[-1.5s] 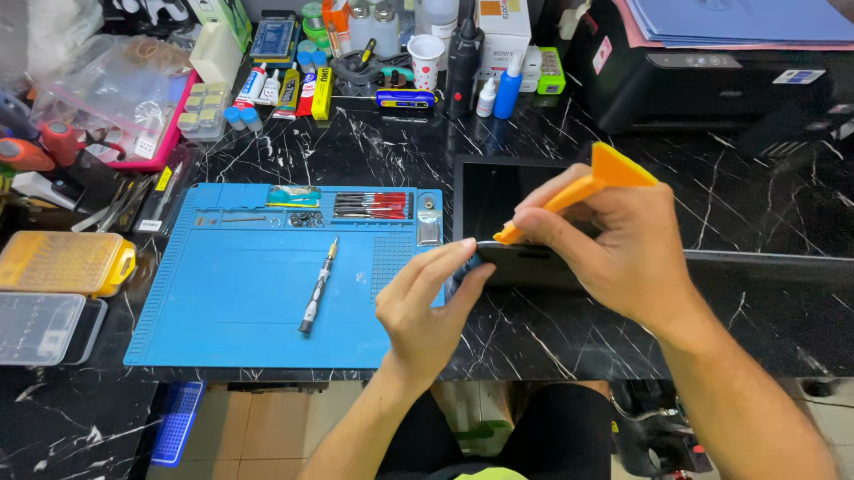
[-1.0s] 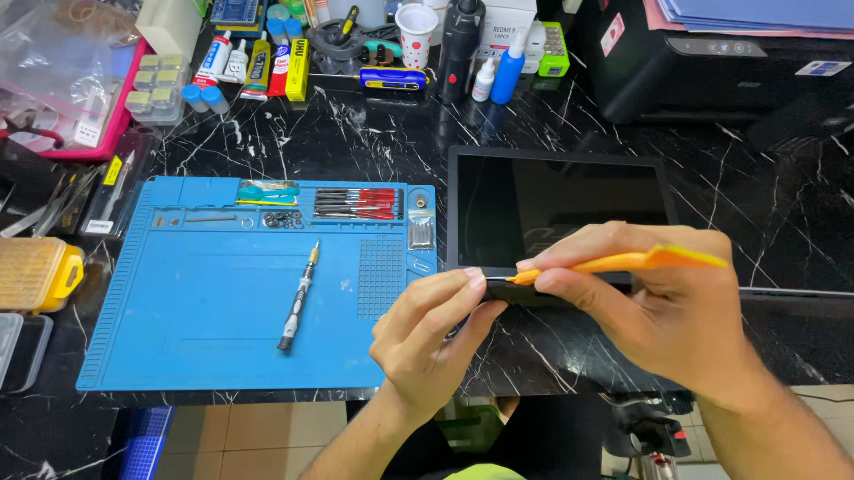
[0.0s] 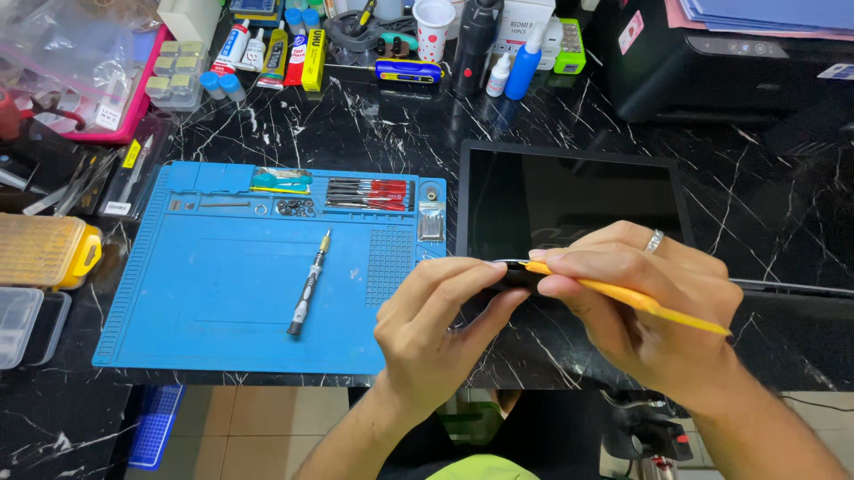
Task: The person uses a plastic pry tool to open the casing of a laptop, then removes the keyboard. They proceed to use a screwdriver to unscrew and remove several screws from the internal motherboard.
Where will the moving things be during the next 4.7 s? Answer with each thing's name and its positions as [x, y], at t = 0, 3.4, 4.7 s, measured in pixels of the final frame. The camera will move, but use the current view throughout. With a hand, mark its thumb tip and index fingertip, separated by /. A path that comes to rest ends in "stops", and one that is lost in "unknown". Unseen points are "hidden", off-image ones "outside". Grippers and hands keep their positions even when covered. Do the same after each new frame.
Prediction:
orange plastic pry tool: [627, 297] outside [453, 240]
grey and black laptop: [567, 233] [598, 252] [507, 262]
laptop keyboard and palm rest panel: hidden [570, 255] [527, 253]
left hand: [519, 290]/[500, 271] [424, 236]/[426, 252] [465, 282]/[465, 261]
right hand: [547, 281]/[551, 265] outside [545, 237]/[582, 283]

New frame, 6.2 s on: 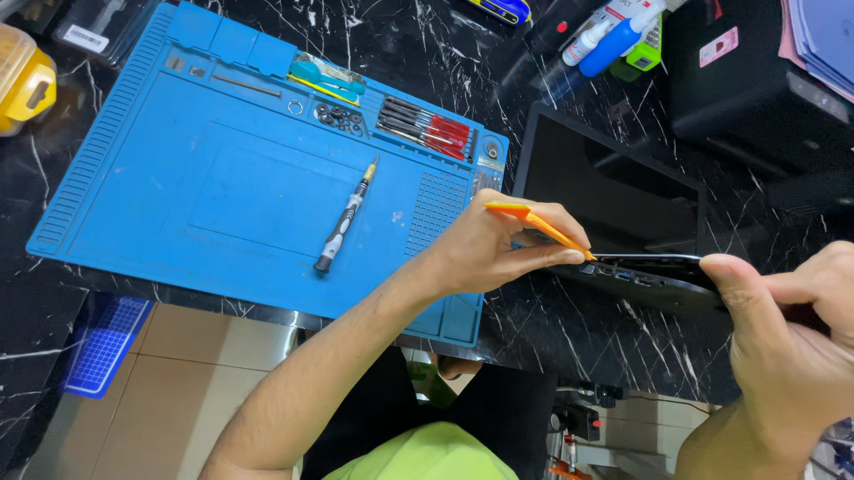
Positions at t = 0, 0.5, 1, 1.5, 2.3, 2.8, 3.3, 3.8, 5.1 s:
orange plastic pry tool: [536, 224] [528, 230] [511, 231] [510, 243] [550, 260] [544, 236] [533, 251] [452, 161] [483, 241]
grey and black laptop: [621, 247] [617, 242] [613, 236] [620, 232] [643, 261] [638, 256] [634, 253] [644, 242] [780, 303]
laptop keyboard and palm rest panel: [647, 257] [643, 252] [629, 246] [635, 242] [682, 278] [667, 266] [655, 262] [660, 251] outside
left hand: [581, 262]/[589, 251] [573, 258]/[581, 247] [549, 255]/[556, 246] [552, 258]/[548, 252] [593, 285]/[591, 280] [580, 269]/[576, 263] [548, 265]/[540, 266] [461, 207]/[443, 244] [716, 295]/[743, 322]
right hand: [715, 241]/[747, 305] [714, 236]/[747, 298] [721, 233]/[744, 285] [706, 224]/[744, 293] [758, 267]/[809, 340] [769, 250]/[813, 336] [769, 252]/[789, 315] [778, 255]/[782, 310] [764, 382]/[822, 374]

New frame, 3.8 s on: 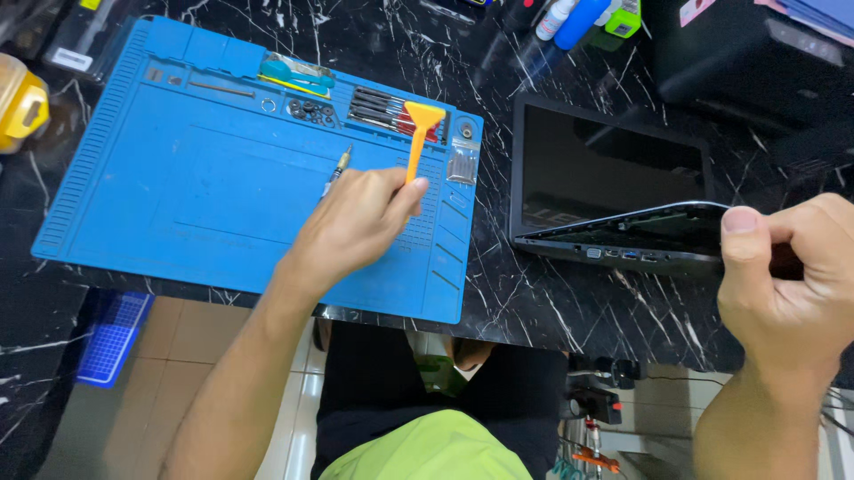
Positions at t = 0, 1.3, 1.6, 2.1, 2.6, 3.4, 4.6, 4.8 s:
orange plastic pry tool: [418, 144] [419, 212] stops
grey and black laptop: [611, 207] [743, 254] [712, 257] [730, 253] [733, 256] [721, 257] [686, 279] [666, 279]
laptop keyboard and palm rest panel: [627, 215] [850, 281] [756, 300] [749, 303] [733, 298] [749, 294] [739, 259] [721, 256]
left hand: [425, 187]/[412, 225] [663, 246]/[696, 273] [600, 284]/[623, 303] [571, 290]/[595, 299] [594, 309]/[597, 295] [614, 356]/[618, 291] [589, 374]/[619, 251] [592, 369]/[622, 245]
right hand: [743, 206]/[752, 264] [741, 340]/[805, 328] [659, 369]/[721, 364] [718, 371]/[728, 365] [801, 379]/[788, 365] [805, 386]/[822, 350] [741, 371]/[812, 341] [723, 354]/[804, 300]

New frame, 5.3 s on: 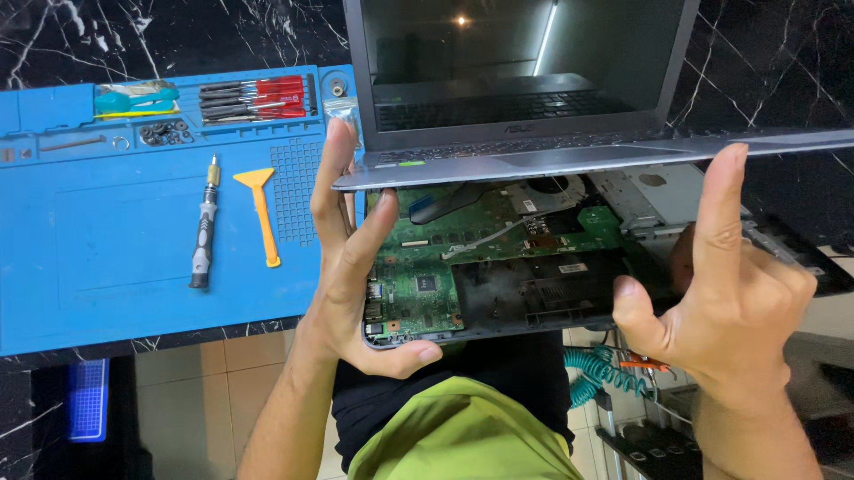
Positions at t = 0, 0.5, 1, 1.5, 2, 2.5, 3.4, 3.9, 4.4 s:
orange plastic pry tool: [262, 213] [262, 213] [262, 216] [218, 285] [415, 307] [432, 296] [423, 297] [430, 357] [439, 238]
grey and black laptop: [520, 203] [533, 224] [530, 216] [527, 221] [533, 224] [546, 225] [544, 224] stops
laptop keyboard and palm rest panel: [567, 156] [552, 166] [560, 162] [567, 165] [568, 168] [566, 168] stops
left hand: [438, 351]/[397, 207] [177, 241]/[150, 217] [273, 232]/[258, 249] [299, 283]/[284, 272] [451, 279]/[427, 291] [451, 272]/[437, 281] [453, 272]/[428, 281] [440, 290]/[466, 268] [446, 260]/[423, 254]
right hand: [624, 273]/[741, 161] [637, 296]/[706, 191] [637, 274]/[736, 173] [630, 277]/[734, 180] [631, 276]/[722, 182] [628, 277]/[702, 179] [632, 278]/[700, 182] [630, 276]/[704, 180] [630, 269]/[709, 170]

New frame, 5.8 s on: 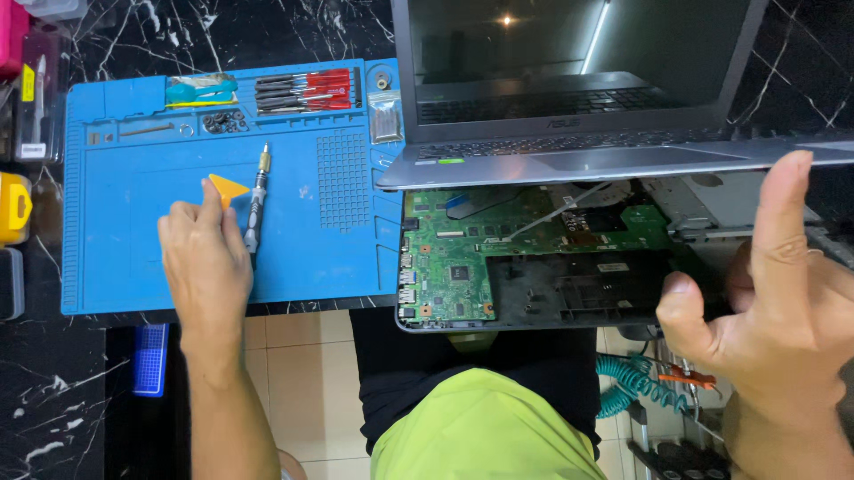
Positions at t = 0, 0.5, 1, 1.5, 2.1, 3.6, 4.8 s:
orange plastic pry tool: [227, 192] [230, 219] stops
grey and black laptop: [567, 213] [566, 210] [574, 220] [567, 209] [578, 199] [546, 149] [546, 149]
laptop keyboard and palm rest panel: [607, 157] [614, 154] [624, 159] [616, 153] [661, 126] [587, 60] [652, 132]
left hand: [227, 212]/[208, 178] [405, 226]/[392, 210] [452, 215]/[418, 244] [405, 234]/[383, 193] [411, 133]/[394, 116] [397, 50]/[364, 44] [490, 129]/[493, 83]
right hand: [682, 270]/[801, 166] [694, 271]/[821, 171] [690, 270]/[815, 172] [681, 263]/[797, 159] [625, 339]/[674, 325] [790, 121]/[843, 95] outside

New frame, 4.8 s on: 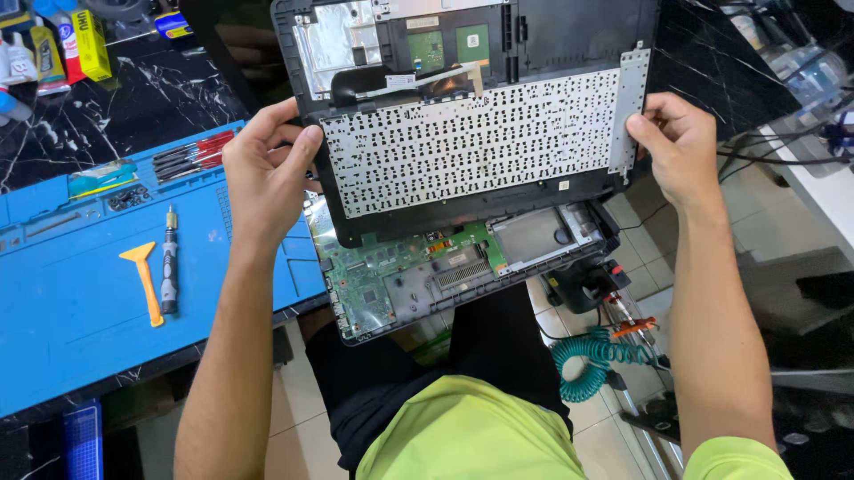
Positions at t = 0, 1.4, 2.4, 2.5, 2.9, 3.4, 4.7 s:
grey and black laptop: [447, 264] [447, 264] [447, 264] [447, 264] [439, 160] [418, 171] [385, 117]
laptop keyboard and palm rest panel: [474, 120] [691, 147] [629, 99] [633, 90] [647, 81] stops
left hand: [318, 128]/[312, 99] [617, 65]/[602, 36] [641, 54]/[630, 14] [635, 90]/[634, 56] [291, 127]/[291, 136] [256, 130]/[252, 130] [241, 79]/[254, 77]
right hand: [631, 115]/[630, 114] [830, 212]/[844, 192] [739, 137]/[772, 128] [727, 137]/[757, 127] [573, 182]/[578, 188] [561, 183]/[562, 180] [542, 132]/[546, 140]

